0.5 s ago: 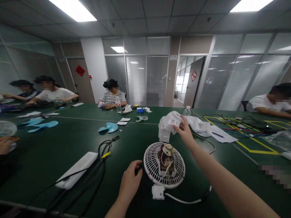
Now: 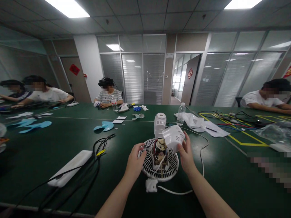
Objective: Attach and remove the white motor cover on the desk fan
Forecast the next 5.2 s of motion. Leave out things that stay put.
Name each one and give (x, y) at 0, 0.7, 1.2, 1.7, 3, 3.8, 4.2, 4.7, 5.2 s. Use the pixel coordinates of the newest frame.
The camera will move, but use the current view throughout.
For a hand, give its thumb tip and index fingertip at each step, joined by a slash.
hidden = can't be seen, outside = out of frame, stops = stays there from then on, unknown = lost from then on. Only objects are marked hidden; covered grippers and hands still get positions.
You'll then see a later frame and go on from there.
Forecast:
white vented motor cover: (173, 137) (162, 147) (160, 149) (161, 149) (159, 148) stops
left hand: (145, 150)/(145, 144) (158, 164)/(150, 136) (158, 164)/(154, 140) (157, 165)/(153, 140) (156, 162)/(152, 139) (155, 165)/(150, 139) (157, 159)/(152, 137) (157, 161)/(152, 138) (144, 142)/(143, 135)
right hand: (179, 142)/(185, 132) (162, 157)/(168, 138) (163, 161)/(165, 138) (167, 162)/(167, 137) (164, 163)/(166, 138) (163, 161)/(169, 136) (163, 157)/(166, 137) (163, 159)/(166, 137) (173, 143)/(171, 136)

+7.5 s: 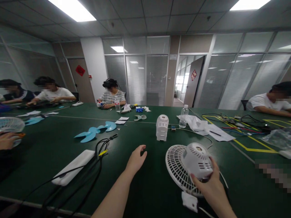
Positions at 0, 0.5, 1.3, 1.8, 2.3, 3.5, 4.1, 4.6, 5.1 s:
white desk fan body with grille and motor: (189, 171) (206, 169) (231, 166) (231, 166) (231, 166) (193, 165) (166, 162) stops
white vented motor cover: (197, 160) (216, 158) (249, 154) (202, 128) (203, 136) stops
left hand: (147, 151)/(146, 145) (148, 156)/(149, 150) (149, 157)/(149, 151) (148, 156)/(149, 151) (148, 155)/(150, 151) (156, 159)/(156, 149) (163, 176)/(159, 146) (163, 172)/(159, 145) (162, 170)/(158, 146)

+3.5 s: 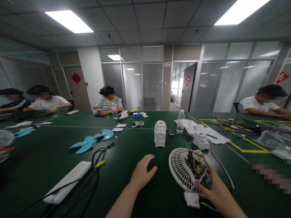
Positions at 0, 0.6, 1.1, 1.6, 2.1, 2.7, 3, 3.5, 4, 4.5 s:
white desk fan body with grille and motor: (192, 171) (165, 169) (165, 166) (164, 167) (164, 166) (164, 166) (164, 166) (164, 166) (164, 170) (165, 173)
white vented motor cover: (160, 128) (160, 128) (159, 128) (160, 128) (160, 129) (162, 130) (162, 127) (166, 125) (168, 155) (167, 159)
left hand: (155, 167)/(155, 156) (163, 184)/(158, 153) (162, 180)/(157, 152) (162, 178)/(157, 153) unknown
right hand: (193, 178)/(200, 160) (179, 154)/(175, 142) (159, 132)/(160, 122) (160, 131)/(161, 122) (160, 133)/(162, 122) (161, 134)/(168, 124) (161, 133)/(169, 123) (166, 132)/(175, 121) (168, 168)/(177, 145) (167, 173)/(175, 149)

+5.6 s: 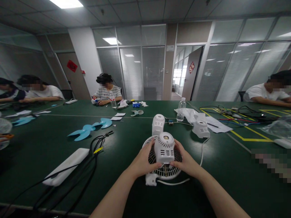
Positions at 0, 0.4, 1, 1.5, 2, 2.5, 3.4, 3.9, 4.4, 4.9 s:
white desk fan body with grille and motor: (163, 159) (163, 160) (162, 160) (162, 159) (161, 159) (161, 159) (159, 156) stops
left hand: (160, 165)/(154, 139) (160, 165)/(156, 140) (160, 165)/(157, 141) (160, 164)/(155, 138) (160, 163)/(156, 138) (160, 163)/(157, 140) (155, 158)/(152, 137) stops
right hand: (170, 162)/(172, 138) (169, 163)/(171, 139) (168, 162)/(171, 136) (167, 162)/(172, 136) (167, 161)/(172, 137) (167, 161)/(172, 137) (165, 160)/(169, 136) (165, 157)/(168, 136) (165, 157)/(168, 137) (163, 157)/(167, 137)

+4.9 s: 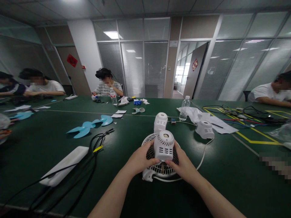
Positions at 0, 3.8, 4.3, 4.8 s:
white desk fan body with grille and motor: (162, 158) (247, 169) (244, 167) (244, 167)
white vented motor cover: (164, 145) (260, 163) (234, 138) (215, 117)
left hand: (158, 160)/(156, 140) (147, 149)/(147, 140) (148, 151)/(149, 143) (148, 151)/(150, 144)
right hand: (167, 160)/(172, 138) (256, 160)/(272, 144) unknown

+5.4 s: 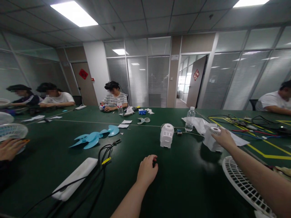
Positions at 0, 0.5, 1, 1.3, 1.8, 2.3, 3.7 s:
white desk fan body with grille and motor: (257, 185) (257, 185) (215, 183) (178, 172) (172, 167) (172, 165) (175, 174)
white vented motor cover: (167, 133) (167, 133) (167, 133) (167, 133) (167, 133) (167, 132) (173, 156)
left hand: (156, 164)/(157, 157) (156, 165)/(158, 158) (163, 167)/(163, 158) (172, 182)/(165, 154) (168, 176)/(162, 151) (168, 175)/(162, 150) (172, 177)/(161, 149)

